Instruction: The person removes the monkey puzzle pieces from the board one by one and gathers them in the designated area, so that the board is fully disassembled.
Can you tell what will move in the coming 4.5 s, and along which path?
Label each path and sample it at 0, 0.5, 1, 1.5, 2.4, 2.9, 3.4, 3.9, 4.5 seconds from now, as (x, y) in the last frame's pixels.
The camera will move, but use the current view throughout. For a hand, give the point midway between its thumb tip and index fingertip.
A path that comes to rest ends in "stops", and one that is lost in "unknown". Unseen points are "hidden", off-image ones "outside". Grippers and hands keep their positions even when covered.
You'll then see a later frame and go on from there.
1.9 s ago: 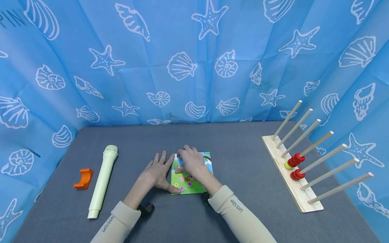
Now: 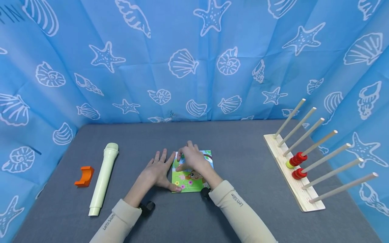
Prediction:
puzzle piece with sky and green leaves: (180, 159) (180, 159) (180, 159) (180, 159) (181, 157) (185, 157) (198, 151) (212, 149) (216, 151)
right hand: (180, 165) (179, 163) (179, 162) (179, 162) (184, 162) (187, 160) (202, 152) (215, 150) (220, 150)

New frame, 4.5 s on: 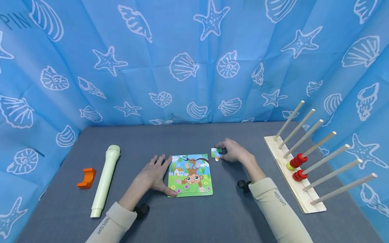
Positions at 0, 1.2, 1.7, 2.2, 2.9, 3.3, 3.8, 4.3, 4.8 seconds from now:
right hand: (221, 152) (211, 153) (197, 161) (187, 166) (185, 167) (185, 163) (187, 164) stops

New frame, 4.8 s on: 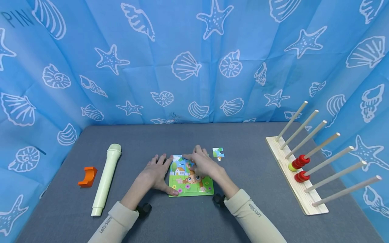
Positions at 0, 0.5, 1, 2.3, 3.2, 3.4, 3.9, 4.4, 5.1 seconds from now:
puzzle piece with monkey body: (190, 162) (190, 162) (191, 162) (229, 151) (232, 152) stops
right hand: (190, 162) (189, 162) (191, 162) (233, 149) (233, 151) (233, 151) (228, 150) (215, 154) (200, 168)

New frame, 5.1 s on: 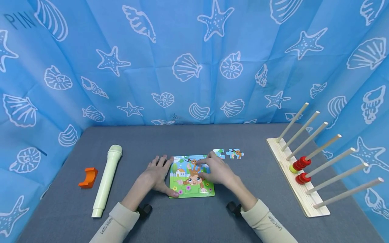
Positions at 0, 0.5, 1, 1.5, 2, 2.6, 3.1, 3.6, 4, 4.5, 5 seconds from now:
puzzle piece with dark branch: (203, 163) (203, 163) (203, 163) (203, 163) (203, 163) (203, 163) (203, 163) (205, 163) (214, 161) (232, 156) (247, 156)
right hand: (201, 169) (201, 170) (201, 171) (200, 168) (201, 165) (204, 163) (205, 163) (207, 162) (216, 159) (235, 156) (249, 155)

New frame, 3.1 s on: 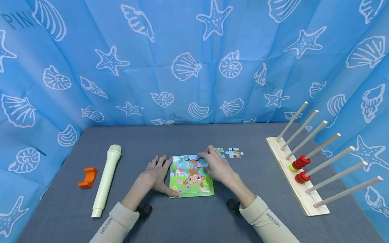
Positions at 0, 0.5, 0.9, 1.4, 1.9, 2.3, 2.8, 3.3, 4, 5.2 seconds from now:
puzzle piece with dark branch: (202, 162) (205, 162) (213, 160) (231, 156) (246, 155) (249, 153) (250, 153) (250, 153) hidden (250, 153)
right hand: (205, 162) (206, 161) (216, 159) (234, 155) (249, 154) (254, 153) (250, 153) (250, 152) (231, 151) (184, 175)

